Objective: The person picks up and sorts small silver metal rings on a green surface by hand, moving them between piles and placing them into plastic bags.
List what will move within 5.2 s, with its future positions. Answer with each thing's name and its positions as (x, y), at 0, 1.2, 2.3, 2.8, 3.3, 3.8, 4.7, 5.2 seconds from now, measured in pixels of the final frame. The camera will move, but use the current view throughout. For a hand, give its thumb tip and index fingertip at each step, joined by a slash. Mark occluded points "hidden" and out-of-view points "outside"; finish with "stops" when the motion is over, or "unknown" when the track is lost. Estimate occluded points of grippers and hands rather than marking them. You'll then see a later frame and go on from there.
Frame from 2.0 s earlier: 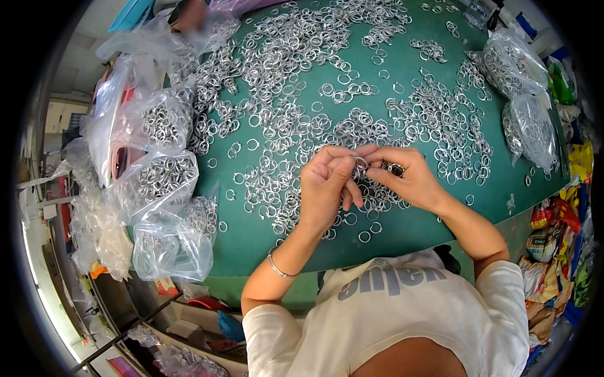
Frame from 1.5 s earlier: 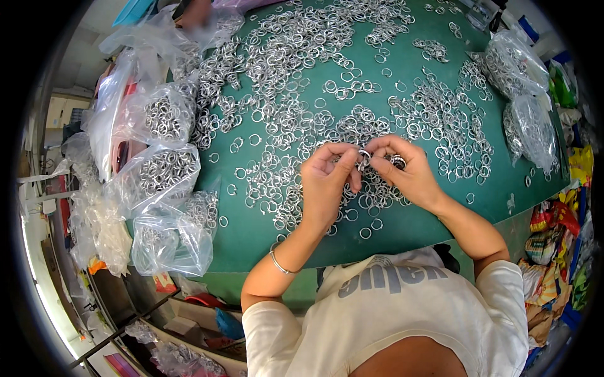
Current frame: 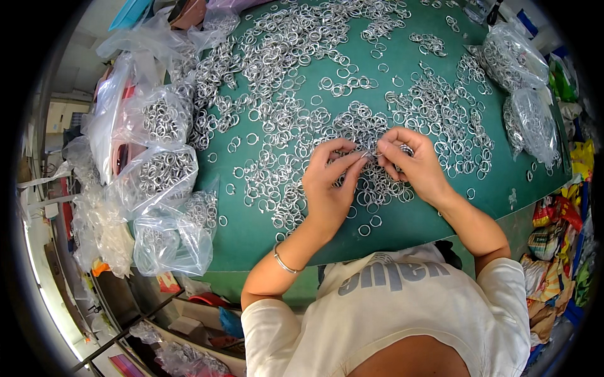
bunch of silver metal rings: (404, 153) (403, 159) (397, 172) (402, 171) (404, 169) (408, 163) (401, 160) (398, 178)
small silver metal ring: (372, 153) (368, 158) (371, 166) (372, 167) (373, 165) (377, 160) (363, 155) (367, 159)
left hand: (362, 163)/(358, 157) (357, 164)/(358, 151) (364, 169)/(368, 159) (363, 168)/(363, 164) (365, 170)/(363, 167) (360, 166)/(363, 165) (368, 165)/(364, 146) (357, 161)/(360, 151)
right hand: (380, 145)/(379, 152) (379, 159)/(379, 158) (376, 170)/(379, 169) (378, 166)/(382, 167) (378, 164)/(382, 172) (382, 157)/(386, 168) (377, 154)/(373, 161) (378, 155)/(380, 174)

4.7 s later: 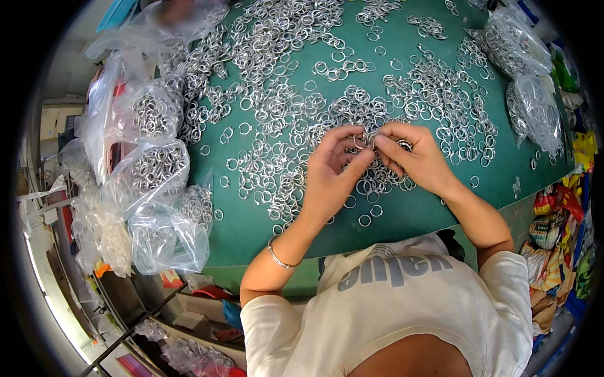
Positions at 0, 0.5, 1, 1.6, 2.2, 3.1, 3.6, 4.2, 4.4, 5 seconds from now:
bunch of silver metal rings: (403, 146) (399, 165) (398, 164) (391, 162) (399, 149) (403, 146) (400, 149) (397, 155) (398, 157) (395, 165)
small silver metal ring: (362, 141) (366, 146) (366, 146) (358, 150) (363, 143) (368, 150) (368, 156) (369, 161) stops
left hand: (368, 152)/(363, 132) (356, 148)/(358, 137) (352, 146)/(359, 146) (342, 141)/(352, 133) (363, 151)/(363, 136) (367, 162)/(361, 135) (357, 153)/(356, 145) (357, 155)/(361, 154) (356, 153)/(361, 150) (359, 165)/(367, 153)
right hand: (377, 140)/(373, 147) (378, 141)/(380, 161) (375, 142)/(377, 158) (367, 160)/(367, 151) (371, 151)/(374, 144) (375, 147)/(374, 148) (377, 156)/(369, 151) (374, 160)/(368, 158) (376, 159)/(372, 160) (371, 168)/(363, 169)

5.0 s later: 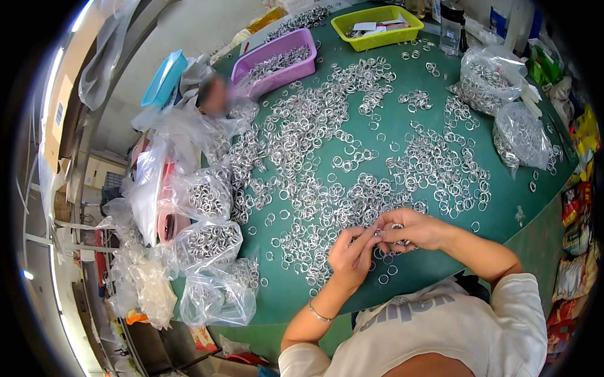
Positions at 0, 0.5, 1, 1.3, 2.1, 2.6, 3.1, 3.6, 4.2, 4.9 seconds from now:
bunch of silver metal rings: (399, 232) (396, 231) (402, 227) (405, 215) (452, 154) (433, 182) (416, 227) (414, 228) (412, 222) (413, 216)
left hand: (373, 236)/(376, 227) (366, 226)/(366, 237) (345, 215)/(354, 230) (356, 215)/(368, 216) (351, 221)/(359, 217) (355, 221)/(364, 215) (378, 230)/(381, 222) (378, 234)/(383, 219) (381, 229)/(384, 225) (379, 230)/(378, 220)
right hand: (381, 238)/(376, 239) (377, 237)/(381, 234) (385, 229)/(387, 225) (397, 205)/(382, 205) (442, 130)/(433, 136) (413, 177)/(409, 180) (393, 218)/(392, 225) (397, 215)/(396, 221) (394, 221)/(395, 217) (393, 219)/(390, 216)

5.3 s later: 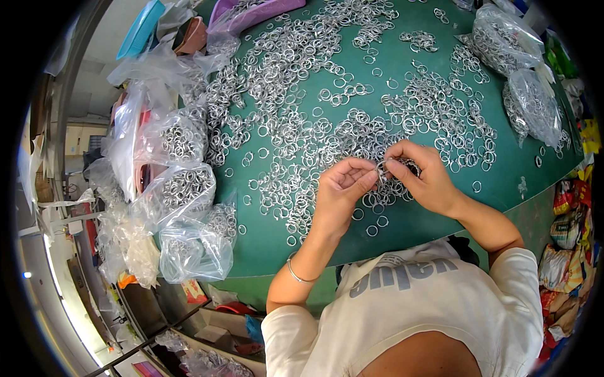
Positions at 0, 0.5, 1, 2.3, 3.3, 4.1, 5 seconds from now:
bunch of silver metal rings: (411, 167) (411, 167) (405, 176) (404, 181) (402, 172) (402, 177) (405, 173)
small silver metal ring: (381, 170) (381, 168) (377, 174) (378, 174) (365, 173) (369, 180) (377, 176)
left hand: (371, 172)/(373, 163) (377, 172)/(376, 160) (365, 175)/(372, 173) (363, 175)/(371, 165) (361, 180)/(358, 165) (365, 186)/(349, 157) (377, 194)/(369, 175)
right hand: (389, 166)/(387, 161) (388, 166)/(389, 168) (388, 172)/(387, 167) (385, 170)/(381, 176) (381, 175)/(375, 171) (380, 180)/(378, 178) (383, 175)/(383, 177)

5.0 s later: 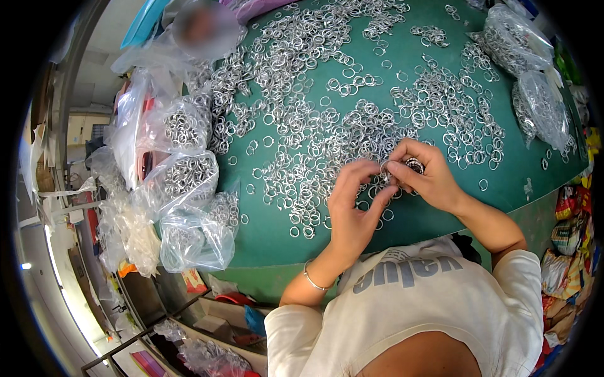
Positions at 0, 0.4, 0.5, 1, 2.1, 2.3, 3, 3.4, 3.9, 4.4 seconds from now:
bunch of silver metal rings: (413, 167) (413, 168) (412, 171) (410, 186) (409, 182) (407, 181) (417, 175) (418, 181) (410, 182) (411, 167)
small silver metal ring: (385, 169) (382, 172) (380, 173) (380, 170) (385, 177) (385, 173) (387, 178) (379, 183) (381, 176) (379, 174)
left hand: (385, 186)/(377, 167) (372, 177)/(374, 169) (371, 175)/(372, 166) (366, 173)/(371, 166) (368, 182)/(375, 172) (370, 184)/(377, 171) (375, 185)/(380, 176) (368, 182)/(375, 180) (370, 179)/(377, 171) (368, 188)/(371, 174)
right hand: (391, 168)/(391, 169) (391, 167)/(393, 171) (390, 167)/(394, 173) (388, 170)/(395, 182) (383, 190)/(392, 172) (384, 187)/(391, 174) (395, 173)/(394, 177) (394, 177)/(395, 176) (392, 160)/(389, 173) (387, 175)/(381, 168)

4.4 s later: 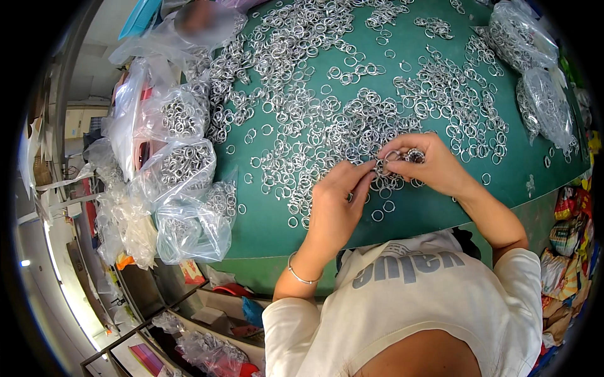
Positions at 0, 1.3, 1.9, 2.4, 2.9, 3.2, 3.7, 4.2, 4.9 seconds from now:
bunch of silver metal rings: (413, 157) (414, 154) (416, 152) (412, 161) (419, 168) (426, 170) (430, 170) (435, 170) (434, 192)
small silver metal ring: (380, 164) (385, 156) (389, 155) (386, 158) (382, 162) (382, 169) (397, 179) (395, 175) (399, 185)
left hand: (369, 178)/(372, 164) (378, 159)/(377, 154) (381, 159)/(381, 153) (377, 154)/(379, 151) (370, 151)/(381, 160) (376, 153)/(375, 170) (387, 165)/(396, 183) (389, 164)/(397, 168) (384, 176)/(393, 183)
right hand: (389, 166)/(382, 158) (392, 151)/(387, 151) (390, 159)/(391, 153) (386, 167)/(388, 155) (393, 168)/(396, 162) (396, 175)/(399, 168) (410, 187)/(408, 184) (408, 172)/(409, 174) (409, 183)/(410, 182)

